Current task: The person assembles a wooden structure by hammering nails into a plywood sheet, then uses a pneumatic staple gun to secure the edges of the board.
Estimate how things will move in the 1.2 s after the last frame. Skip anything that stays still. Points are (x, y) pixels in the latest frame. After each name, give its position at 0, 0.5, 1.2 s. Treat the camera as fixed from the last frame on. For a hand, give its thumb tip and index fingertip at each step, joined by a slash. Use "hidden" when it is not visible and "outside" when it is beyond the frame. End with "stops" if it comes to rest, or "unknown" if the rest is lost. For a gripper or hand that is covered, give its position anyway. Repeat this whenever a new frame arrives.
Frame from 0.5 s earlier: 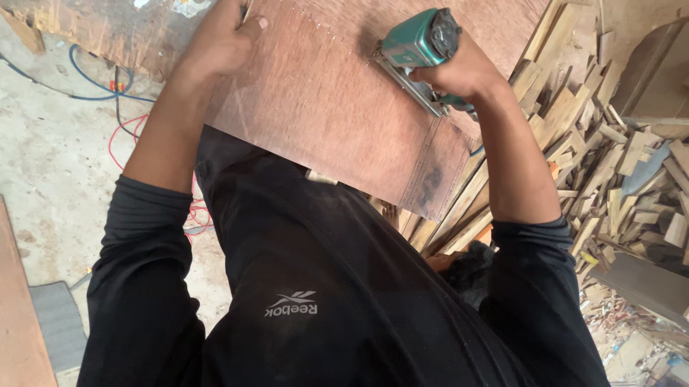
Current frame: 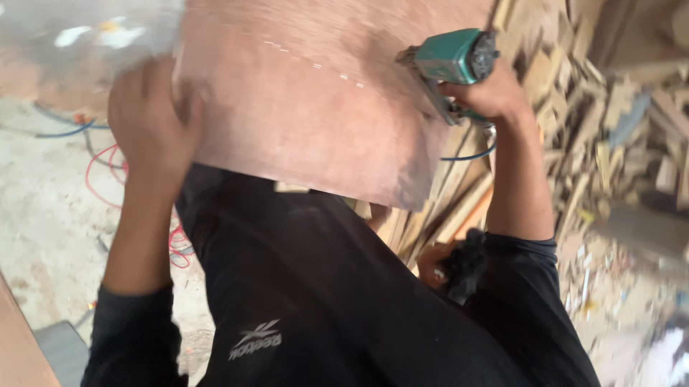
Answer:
green pneumatic staple gun: (449, 67) (497, 141) (476, 122)
left hand: (206, 99)/(189, 78) (418, 157)/(430, 111) (388, 198)/(412, 176)
right hand: (442, 91)/(448, 60) (491, 156)/(492, 129) (474, 141)/(477, 126)

